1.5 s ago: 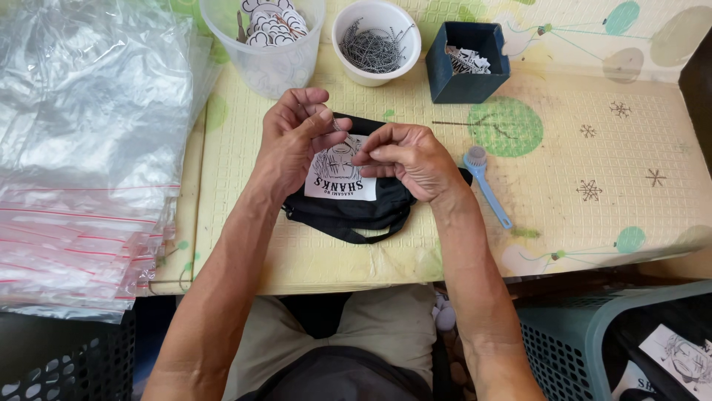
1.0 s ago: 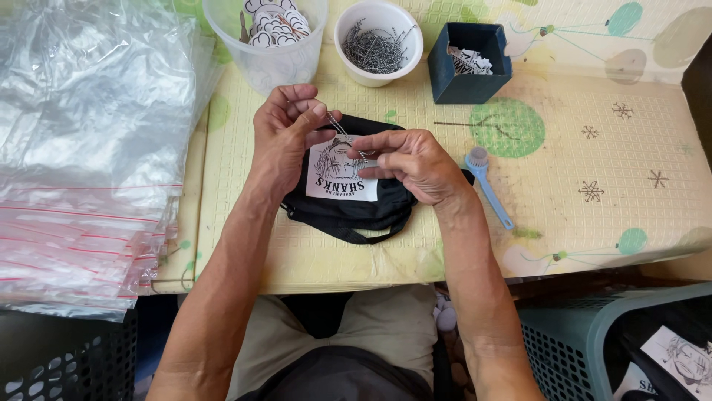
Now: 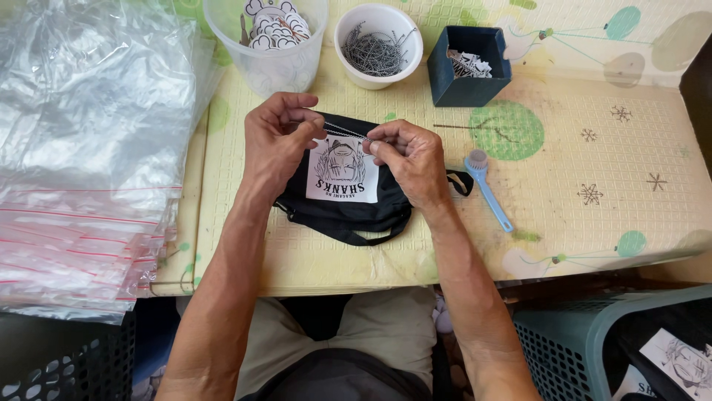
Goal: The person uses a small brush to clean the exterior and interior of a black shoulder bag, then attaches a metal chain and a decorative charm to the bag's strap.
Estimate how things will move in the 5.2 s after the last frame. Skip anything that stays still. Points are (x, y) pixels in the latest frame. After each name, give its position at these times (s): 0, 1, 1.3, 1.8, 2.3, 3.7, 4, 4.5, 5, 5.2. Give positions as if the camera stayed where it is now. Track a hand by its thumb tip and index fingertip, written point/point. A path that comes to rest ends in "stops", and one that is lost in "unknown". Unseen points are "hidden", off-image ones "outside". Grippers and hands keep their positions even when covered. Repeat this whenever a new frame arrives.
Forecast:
thin metal ball chain: (345, 130) (343, 129) (347, 133) (377, 176) (406, 178) (419, 224) (383, 225) (398, 225) (405, 223) (422, 210)
left hand: (320, 123)/(318, 103) (319, 107)/(312, 99) (322, 108)/(313, 99) (356, 151)/(352, 128) (406, 179)/(406, 164) (388, 189)/(385, 175) (387, 189)/(382, 181) (386, 188)/(384, 178) (402, 199)/(405, 190) (395, 195)/(404, 187)
right hand: (371, 145)/(367, 134) (370, 148)/(366, 140) (371, 152)/(366, 144) (403, 181)/(387, 177) (411, 186)/(413, 175) (425, 211)/(421, 214) (384, 224)/(386, 226) (407, 224)/(403, 230) (414, 222)/(410, 224) (430, 216)/(426, 220)

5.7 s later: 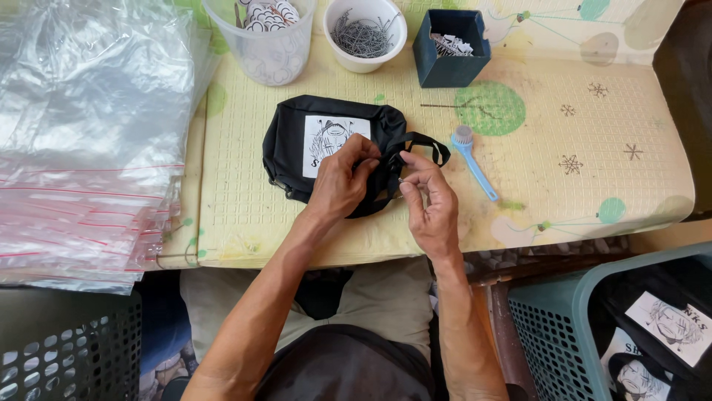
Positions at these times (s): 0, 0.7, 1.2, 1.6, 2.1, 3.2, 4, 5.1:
thin metal ball chain: (400, 182) (401, 188) (391, 209) hidden hidden (390, 186) (391, 193) (388, 192)
left hand: (374, 161)/(377, 155) (377, 169)/(383, 161) (379, 170)/(380, 164) (382, 185)/(388, 179) (377, 196)/(383, 190) (373, 185)/(383, 175) (377, 186)/(384, 179) (380, 190)/(382, 192)
right hand: (405, 181)/(404, 185) (405, 186)/(407, 191) (394, 208)/(397, 215) (393, 208)/(395, 215) (399, 208)/(400, 213) (396, 185)/(392, 192) stops

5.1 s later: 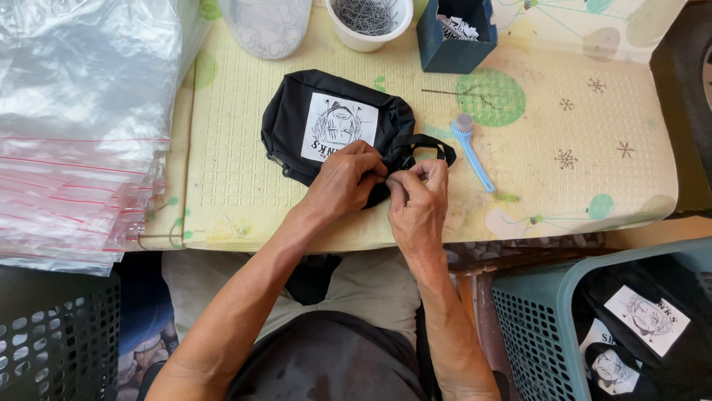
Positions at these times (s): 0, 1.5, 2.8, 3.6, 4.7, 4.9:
thin metal ball chain: (387, 178) (390, 177) (382, 169) stops
left hand: (379, 176)/(381, 178) (374, 165)/(375, 156) (375, 163)/(370, 157) (377, 163)/(370, 156) (373, 157)/(367, 144) (351, 98)/(340, 88)
right hand: (393, 176)/(395, 182) (399, 185)/(398, 186) (382, 175)/(386, 168) (386, 166)/(384, 165) (388, 166)/(387, 171) (386, 167)/(387, 174)

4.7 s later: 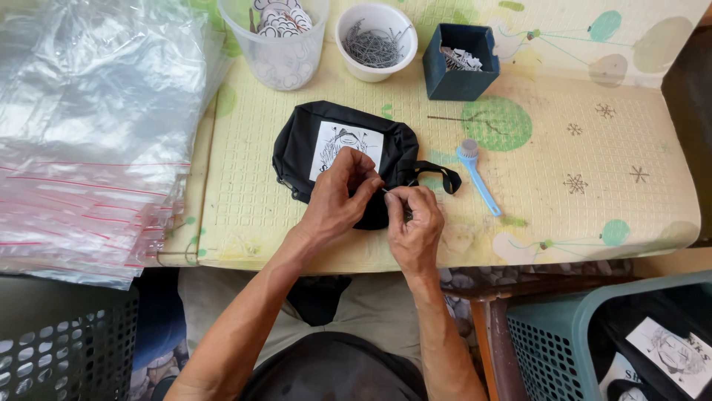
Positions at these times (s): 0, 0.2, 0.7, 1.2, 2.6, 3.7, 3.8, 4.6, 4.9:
flat white cartoon charm: hidden hidden hidden hidden (366, 173) (374, 190) (374, 191) (379, 162) (378, 161)
left hand: (376, 182)/(370, 169) (354, 128)/(344, 119) (258, 30)/(272, 26) (273, 40)/(281, 24) (367, 181)/(374, 158) (373, 202)/(388, 183) (373, 202)/(388, 175) (382, 186)/(385, 185) (382, 189)/(381, 186)

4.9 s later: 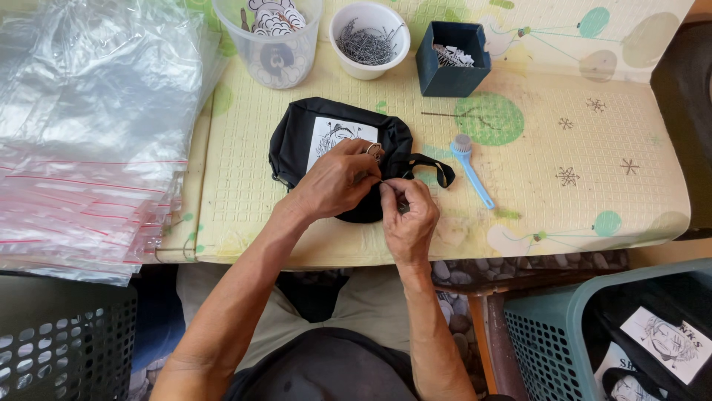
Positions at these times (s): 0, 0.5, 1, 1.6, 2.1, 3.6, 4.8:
flat white cartoon charm: (372, 154) (374, 157) (371, 176) (379, 184) (382, 191) (374, 202) (368, 202)
left hand: (376, 181)/(375, 178) (375, 182)/(375, 182) (363, 188)/(376, 172) (375, 195)/(386, 178) (383, 206)/(393, 181) (373, 169)/(390, 167) (376, 183)/(373, 183)

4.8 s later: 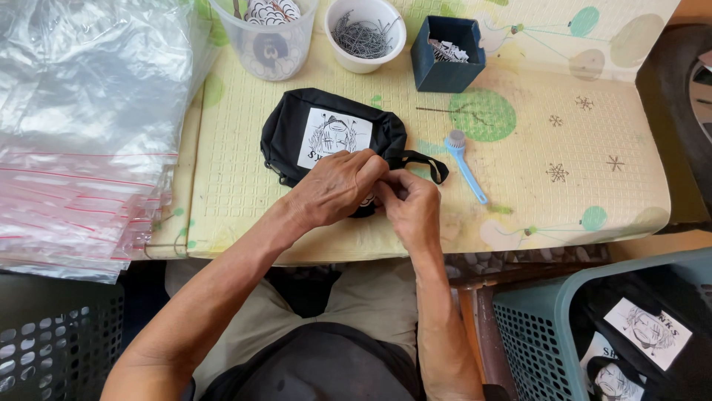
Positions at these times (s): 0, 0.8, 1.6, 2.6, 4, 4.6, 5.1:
left hand: (374, 177)/(372, 178) (373, 189)/(383, 149) (373, 191)/(382, 159) (375, 187)/(382, 169) (374, 180)/(382, 177) stops
right hand: (376, 184)/(374, 181) (384, 183)/(384, 180) (385, 183)/(385, 182) (387, 183)/(384, 183) (401, 195)/(398, 208) (391, 187)/(394, 185) (385, 187)/(392, 181)

